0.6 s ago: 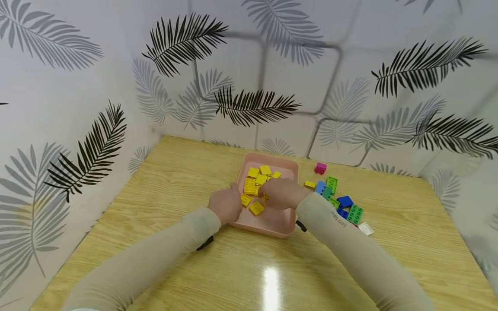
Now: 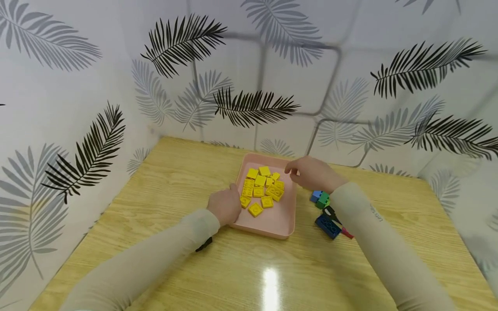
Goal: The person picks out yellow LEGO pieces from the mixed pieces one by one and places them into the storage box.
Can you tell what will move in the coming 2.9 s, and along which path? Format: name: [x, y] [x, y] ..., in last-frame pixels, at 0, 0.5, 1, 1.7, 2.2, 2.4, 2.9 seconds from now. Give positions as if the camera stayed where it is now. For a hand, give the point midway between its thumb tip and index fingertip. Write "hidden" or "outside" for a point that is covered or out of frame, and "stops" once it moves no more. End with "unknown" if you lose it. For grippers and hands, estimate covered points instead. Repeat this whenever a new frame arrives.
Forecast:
small yellow LEGO brick: [309, 185] [309, 185] [307, 185] [303, 177] [280, 195] [275, 204] [269, 211]
right hand: [285, 175] [301, 176] [303, 184] [296, 177] [277, 196] [273, 204] [266, 211]

